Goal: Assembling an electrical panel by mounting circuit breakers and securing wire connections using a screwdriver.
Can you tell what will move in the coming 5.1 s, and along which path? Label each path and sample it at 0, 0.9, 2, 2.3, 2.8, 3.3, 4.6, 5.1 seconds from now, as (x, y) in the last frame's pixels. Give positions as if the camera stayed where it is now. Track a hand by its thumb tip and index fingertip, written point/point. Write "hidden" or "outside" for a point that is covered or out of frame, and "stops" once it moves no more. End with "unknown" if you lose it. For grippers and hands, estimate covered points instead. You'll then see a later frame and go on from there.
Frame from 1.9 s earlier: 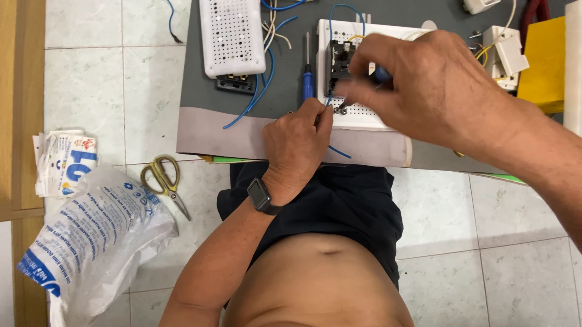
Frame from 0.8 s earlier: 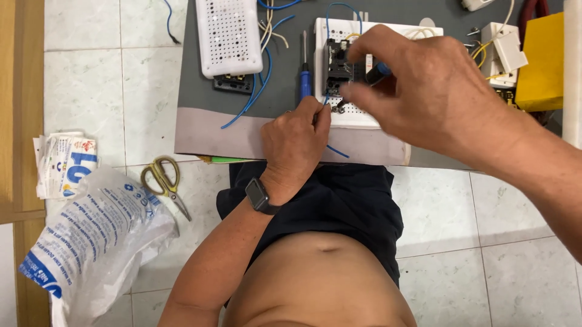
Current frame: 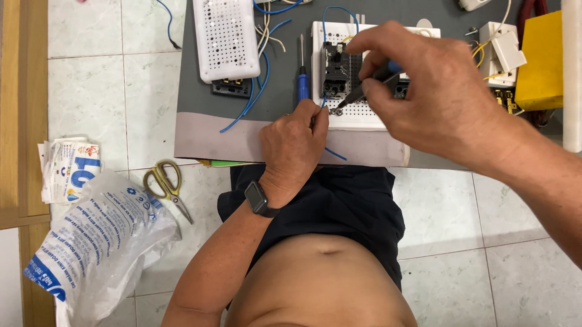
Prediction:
black screwdriver with blue cap: (366, 86) (362, 84) (357, 63) (352, 64) (344, 67) (357, 52) (353, 49) (364, 49)
small terminal screw: (333, 112) (333, 112) (330, 86) stops
right hand: (375, 81)/(355, 46) (349, 85)/(339, 56) (371, 56)/(343, 21) (366, 53)/(339, 26) (352, 52)/(323, 27) (342, 52)/(342, 17) (333, 45)/(332, 19) (354, 44)/(384, 36)

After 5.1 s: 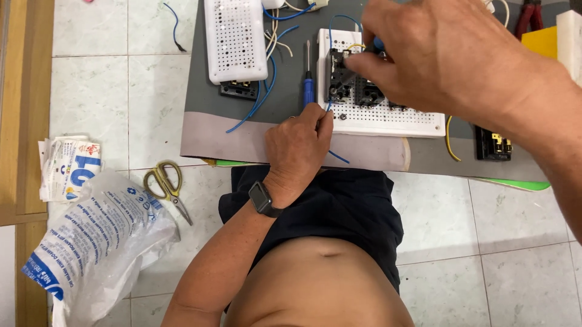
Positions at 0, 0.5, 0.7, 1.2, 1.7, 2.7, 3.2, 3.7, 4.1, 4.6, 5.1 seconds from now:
black screwdriver with blue cap: (368, 55) (361, 52) (363, 55) (358, 64) (354, 66) (352, 69) (350, 71) (346, 74) (352, 69) (347, 74) (346, 69)
right hand: (359, 50)/(387, 43) (361, 54)/(381, 37) (348, 47)/(394, 39) (377, 45)/(386, 39) (355, 39)/(404, 34) (365, 44)/(398, 38) (364, 45)/(402, 31) (360, 47)/(388, 36) (375, 53)/(388, 38) (362, 51)/(389, 42) (361, 47)/(381, 36)

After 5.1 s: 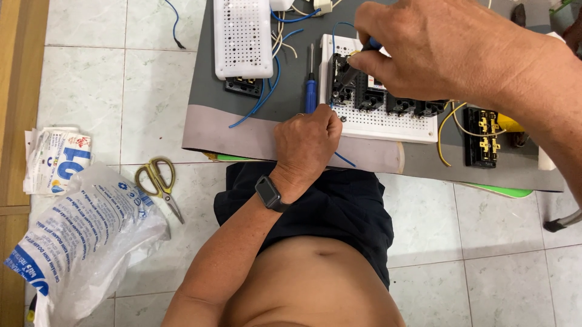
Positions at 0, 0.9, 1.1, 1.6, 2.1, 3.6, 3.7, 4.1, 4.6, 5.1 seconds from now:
black screwdriver with blue cap: (351, 74) (367, 60) (432, 73) (416, 132) (410, 149) (397, 153) (399, 152) (400, 153) (436, 111) (398, 87)
short blue wire: (261, 96) (261, 96) (261, 96) (261, 96) (269, 100) (328, 114) (329, 113) (331, 111) stops
left hand: (324, 117)/(325, 126) (325, 117)/(324, 123) (323, 115)/(316, 127) (275, 99)/(273, 88) (267, 107)/(265, 107) (341, 121)/(332, 130) (342, 119)/(337, 132) (343, 116)/(343, 127) (342, 110)/(339, 112) (340, 109)/(339, 108)
right hand: (366, 54)/(384, 44) (365, 58)/(397, 46) (442, 79)/(468, 67) (430, 139)/(433, 132) (432, 145)/(431, 140) (396, 123)/(387, 116) (400, 121)/(386, 117) (405, 119)/(388, 116) (454, 104)/(460, 93) (404, 76)/(422, 60)

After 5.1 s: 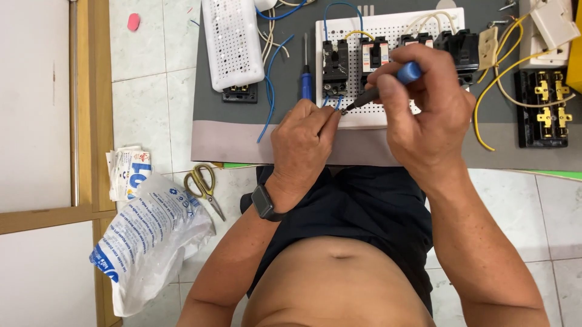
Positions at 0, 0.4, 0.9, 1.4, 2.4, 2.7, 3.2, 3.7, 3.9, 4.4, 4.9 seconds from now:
black screwdriver with blue cap: (376, 92) (344, 58) hidden hidden (352, 93) (355, 89) (345, 97) (347, 99) (355, 88) (348, 93) (343, 101)
short blue wire: (338, 104) (338, 106) (338, 108) (338, 110) (343, 103) (347, 104) (351, 105) stops
left hand: (334, 114)/(332, 113) (328, 118)/(326, 120) (334, 112)/(337, 105) (331, 127)/(334, 113) (335, 124)/(336, 114) (337, 125)/(340, 115) (337, 127)/(337, 124) (338, 122)/(335, 121) stops
right hand: (383, 76)/(398, 54) (320, 47)/(311, 19) (320, 78)/(335, 102) (333, 81)/(328, 68) (346, 77)/(336, 59) (355, 81)/(338, 47) (352, 84)/(329, 63) (343, 72)/(343, 63) (354, 87)/(333, 50) (357, 94)/(323, 60) (359, 103)/(317, 84)

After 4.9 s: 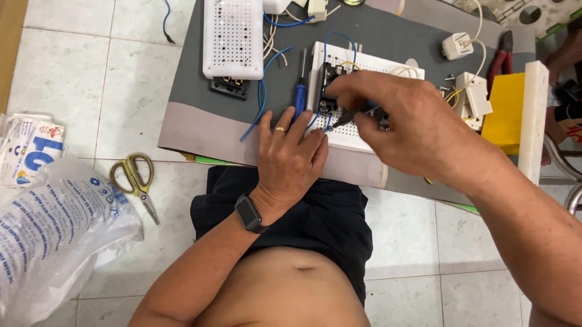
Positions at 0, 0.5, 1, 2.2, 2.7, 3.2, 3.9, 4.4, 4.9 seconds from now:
black screwdriver with blue cap: (353, 114) (352, 112) (357, 105) (352, 115) (352, 115) (354, 114) (368, 108) (363, 119) (361, 113)
right hand: (365, 119)/(334, 92) (366, 96)/(355, 80) (352, 101)/(361, 75) (366, 102)/(351, 79) (363, 102)/(357, 84) (363, 100)/(358, 73) (383, 113)/(362, 78) (374, 118)/(352, 87) (379, 110)/(361, 82)

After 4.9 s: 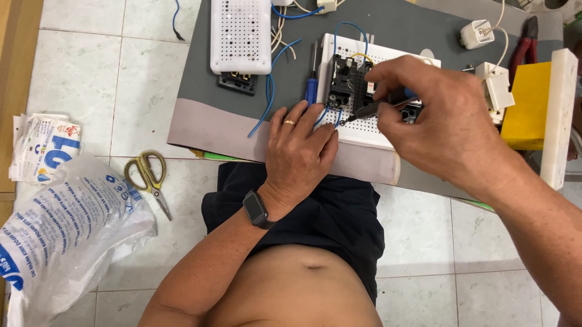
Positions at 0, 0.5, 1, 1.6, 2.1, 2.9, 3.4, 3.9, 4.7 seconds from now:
black screwdriver with blue cap: (373, 107) (364, 103) (369, 105) (397, 85) (394, 82) (372, 79) (371, 78) (379, 65) (375, 73)
small terminal screw: (342, 123) (342, 123) (342, 123) (353, 102) (349, 98) (343, 101) stops
right hand: (391, 104)/(373, 76) (381, 105)/(352, 68) (388, 90)/(370, 66) (411, 68)/(405, 39) (413, 68)/(403, 39) (378, 62)/(376, 31) (386, 69)/(366, 39) (368, 66)/(375, 49) (370, 59)/(375, 53)

